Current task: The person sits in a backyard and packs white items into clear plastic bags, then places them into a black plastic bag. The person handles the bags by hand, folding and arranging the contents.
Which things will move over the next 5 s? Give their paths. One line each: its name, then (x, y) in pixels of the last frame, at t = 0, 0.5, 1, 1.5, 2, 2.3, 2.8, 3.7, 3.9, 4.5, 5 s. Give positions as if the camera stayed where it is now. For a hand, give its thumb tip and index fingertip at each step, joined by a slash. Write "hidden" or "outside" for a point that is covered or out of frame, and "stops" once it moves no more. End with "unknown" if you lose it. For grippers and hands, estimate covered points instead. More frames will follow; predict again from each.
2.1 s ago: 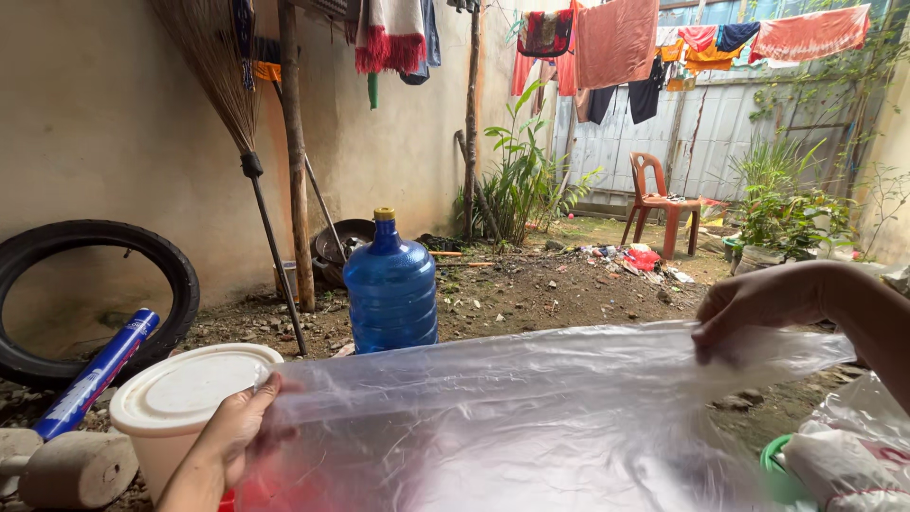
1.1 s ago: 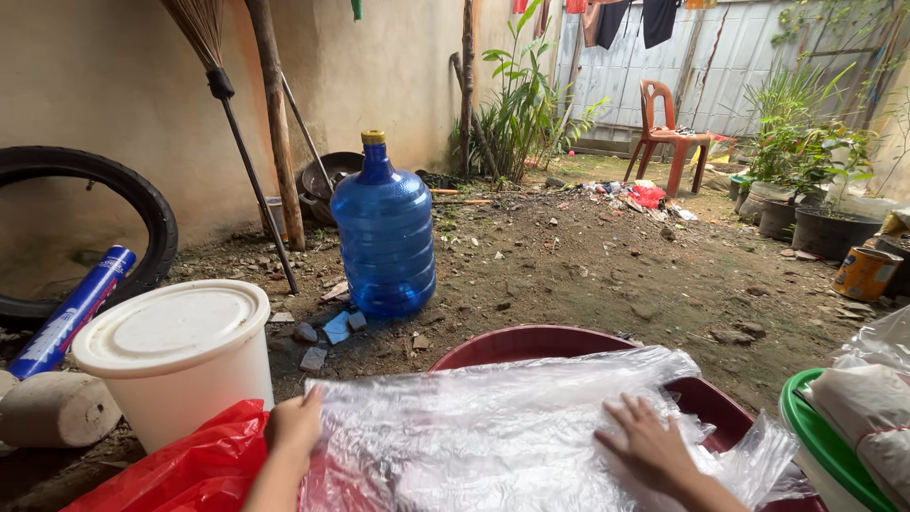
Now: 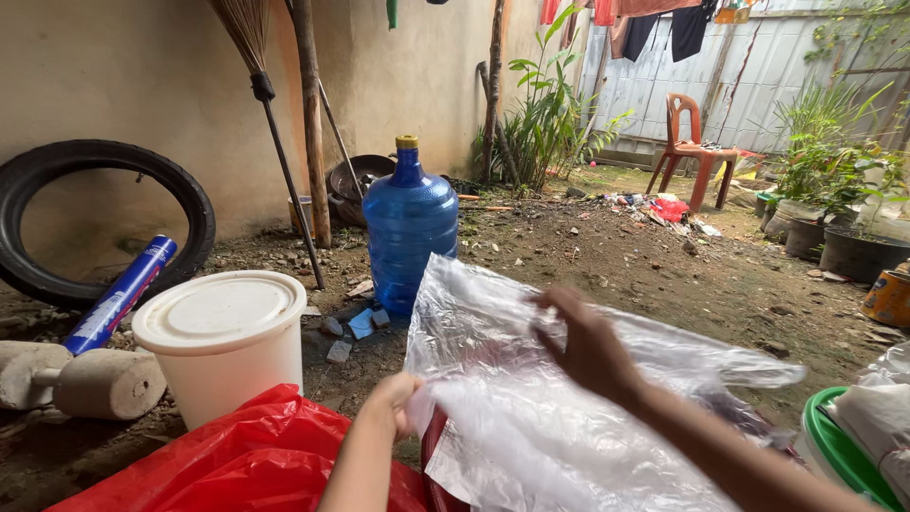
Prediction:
large clear plastic bag: (555, 377) (581, 369) (593, 422) (584, 426) (549, 385) (459, 365) (525, 427) outside stops
stack of flattened white plastic bags: (547, 455) (547, 455) (547, 455) (573, 458) (587, 456) (630, 399) (706, 266) (545, 446) (557, 442) (554, 436) (584, 441)
left hand: (428, 387)/(439, 390) (444, 319)/(461, 316) (419, 363)/(454, 383) (436, 347)/(461, 369) (442, 371)/(459, 365) (441, 378)/(463, 382) (389, 465)/(396, 418) (434, 429)/(403, 406) (439, 432)/(406, 407) (435, 419)/(405, 439) outside
right hand: (536, 331)/(536, 314) (598, 478)/(540, 449) outside/(516, 457) (543, 479)/(529, 470) (604, 467)/(599, 429) (684, 356)/(665, 325) (735, 140)/(731, 148) (609, 410)/(624, 419) (671, 415)/(691, 455) (653, 361)/(677, 369) outside

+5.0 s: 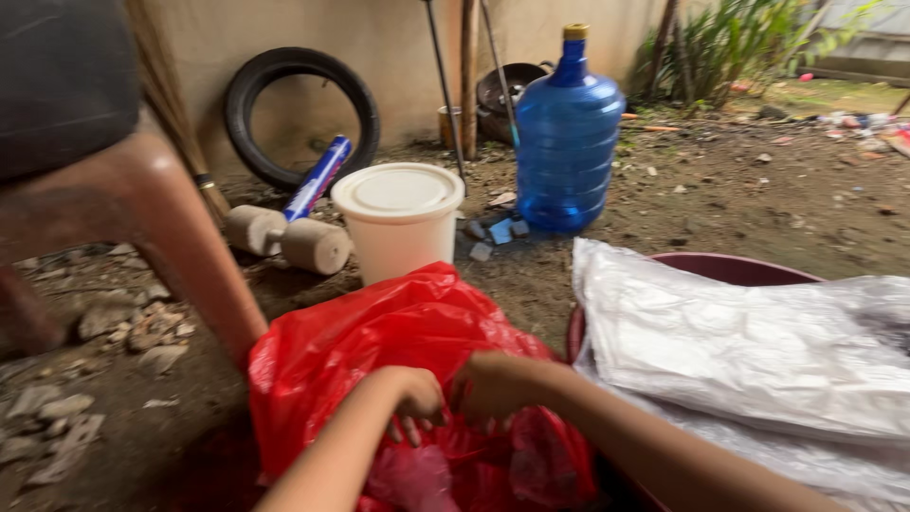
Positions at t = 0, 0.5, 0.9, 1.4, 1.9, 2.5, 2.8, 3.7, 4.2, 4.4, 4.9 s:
small translucent plastic bag: (537, 452) (503, 415) (520, 414) (609, 311) (656, 339) (623, 306) (641, 281) (698, 233) (726, 273) (722, 290) (691, 324)
left hand: (442, 422)/(441, 420) (455, 412)/(448, 409) (465, 407)/(481, 375) (543, 295)/(546, 287) (594, 254)/(581, 273) (631, 234)/(630, 248) (600, 206)/(600, 230) (642, 122)/(635, 133) (600, 223)/(597, 241) (603, 267)/(605, 284) (607, 294)/(601, 299)
right hand: (475, 409)/(461, 415) (488, 432)/(497, 424) (491, 396)/(472, 378) (663, 255)/(666, 265) (690, 238)/(680, 246) (671, 221)/(684, 237) (712, 221)/(698, 227) (719, 253)/(707, 262) (897, 239)/(872, 241) (883, 254)/(879, 256) (653, 348)/(662, 317)

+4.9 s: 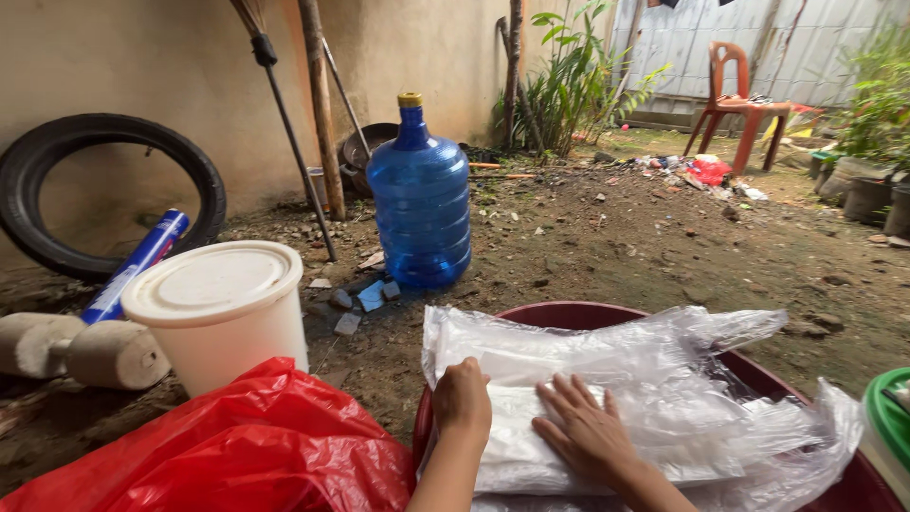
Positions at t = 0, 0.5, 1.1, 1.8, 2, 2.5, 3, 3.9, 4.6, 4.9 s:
small translucent plastic bag: (555, 398) (591, 426) (591, 426) hidden hidden hidden hidden hidden hidden hidden
small translucent plastic bag: outside outside outside (226, 498) (311, 423) (495, 317) (566, 311) (553, 317) (547, 327) (545, 329)
red plastic bag: (235, 448) outside outside (245, 407) stops
left hand: (483, 370)/(478, 375) outside outside (249, 374)/(241, 391) (343, 382)/(344, 372) (458, 294)/(448, 300) (552, 343)/(535, 300) (433, 294)/(451, 302) (466, 296)/(465, 304) (474, 333)/(465, 304)
right hand: (533, 420)/(540, 384) (326, 451)/(313, 457) (305, 499)/(293, 498) (322, 401)/(298, 369) (388, 341)/(376, 309) (554, 257)/(553, 273) (595, 291)/(599, 265) (679, 285)/(667, 291) (636, 294)/(630, 296) (652, 279)/(625, 300)

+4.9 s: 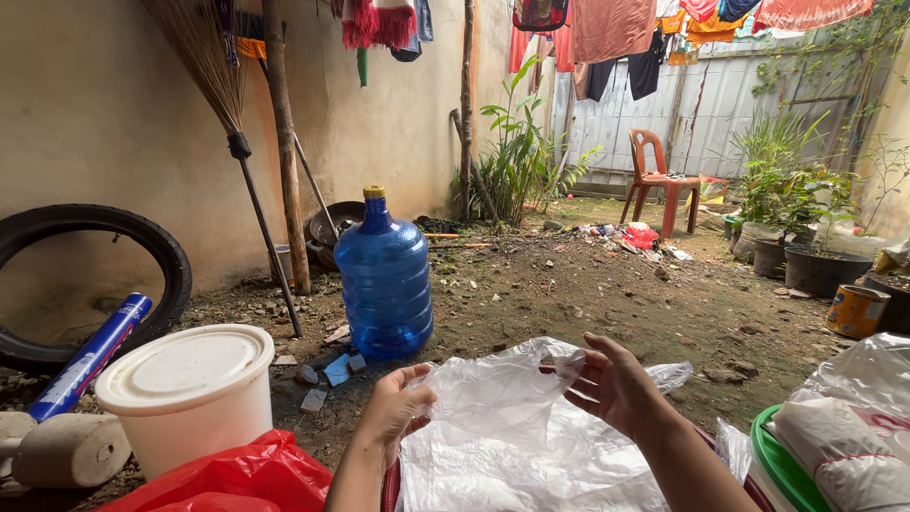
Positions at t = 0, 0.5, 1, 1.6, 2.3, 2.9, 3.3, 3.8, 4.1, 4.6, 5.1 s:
small translucent plastic bag: (495, 391) (487, 394) (502, 396) (499, 414) (495, 414) (504, 423) (504, 427) (524, 432) (536, 441) (533, 451) (542, 455)
left hand: (438, 398)/(429, 371) (405, 387)/(409, 381) (398, 407)/(405, 377) (401, 405)/(404, 391) (401, 432)/(403, 382) (402, 445)/(414, 393) (404, 456)/(410, 397) (435, 468)/(430, 406) (435, 486)/(439, 424) (427, 488)/(421, 478) (432, 499)/(450, 463)
right hand: (589, 338)/(570, 358) (574, 377)/(578, 373) (606, 372)/(604, 368) (602, 408)/(601, 398) (595, 393)/(591, 412) (621, 406)/(617, 410) (611, 425)/(606, 431) (646, 399)/(643, 398) (651, 405)/(646, 397) (640, 408)/(637, 399) (660, 415)/(657, 406)

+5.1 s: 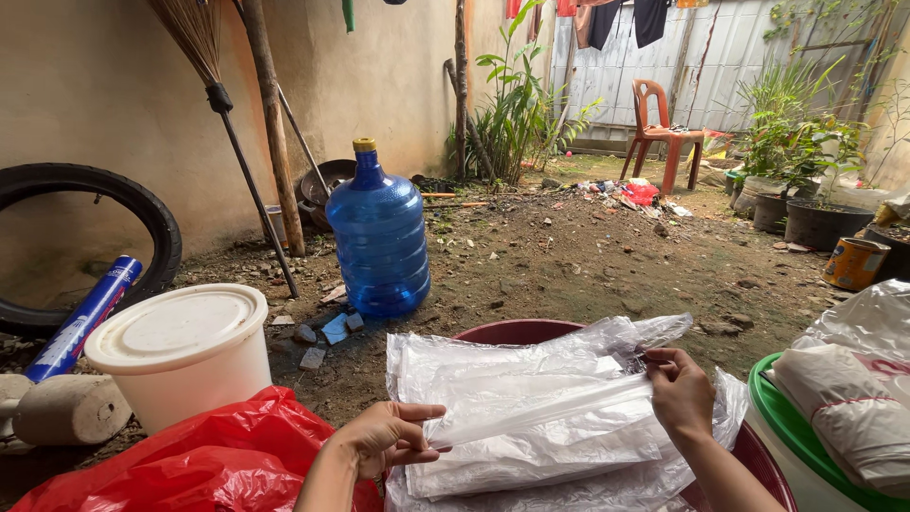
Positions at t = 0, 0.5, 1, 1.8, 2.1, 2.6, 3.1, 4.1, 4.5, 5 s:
small translucent plastic bag: (533, 405) (522, 417) (492, 417) (525, 447) (477, 446) (472, 441) (460, 440) (470, 430) (467, 430) (476, 408)
left hand: (425, 448)/(442, 414) (386, 430)/(376, 398) (450, 406)/(439, 401) (455, 422)/(443, 410) (416, 395)/(419, 387) (395, 391)/(401, 385) (378, 392)/(386, 392) (362, 390)/(376, 387) (358, 394)/(372, 392) (369, 394)/(384, 393)
right hand: (651, 366)/(649, 357) (632, 406)/(644, 393) (490, 394)/(492, 384) (513, 389)/(509, 388) (560, 432)/(546, 417) (587, 413)/(572, 404) (593, 407)/(573, 383) (588, 407)/(565, 390) (578, 372)/(570, 388) (571, 342)/(580, 338)

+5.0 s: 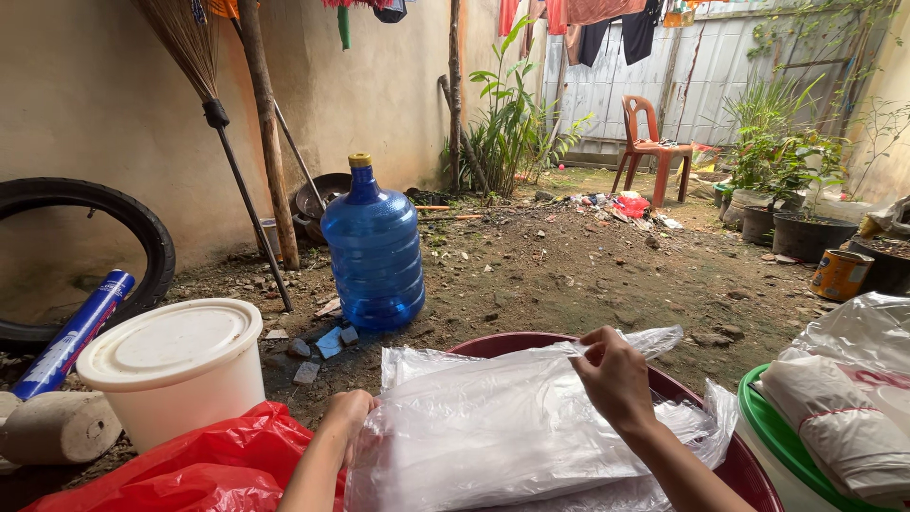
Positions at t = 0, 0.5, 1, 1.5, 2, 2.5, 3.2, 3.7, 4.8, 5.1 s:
small translucent plastic bag: (476, 424) (473, 438) (517, 438) (535, 435) (558, 438) (561, 418) (505, 393) (505, 370) (512, 420) (514, 415)
left hand: (369, 411)/(384, 409) (368, 412)/(383, 414) (409, 420)/(407, 431) (444, 440)/(440, 449) (462, 462)/(459, 467) (477, 445)/(475, 453) (387, 349)/(397, 353) (384, 304)/(379, 311) (435, 392)/(431, 413) (442, 448)/(443, 463)
right hand: (571, 358)/(579, 354) (593, 353)/(580, 376) (609, 375)/(603, 372) (619, 341)/(613, 351) (626, 339)/(618, 343) (632, 313)/(623, 320) (636, 339)/(629, 335) (640, 323)/(632, 313) (532, 412)/(541, 380) (482, 485)/(462, 462)

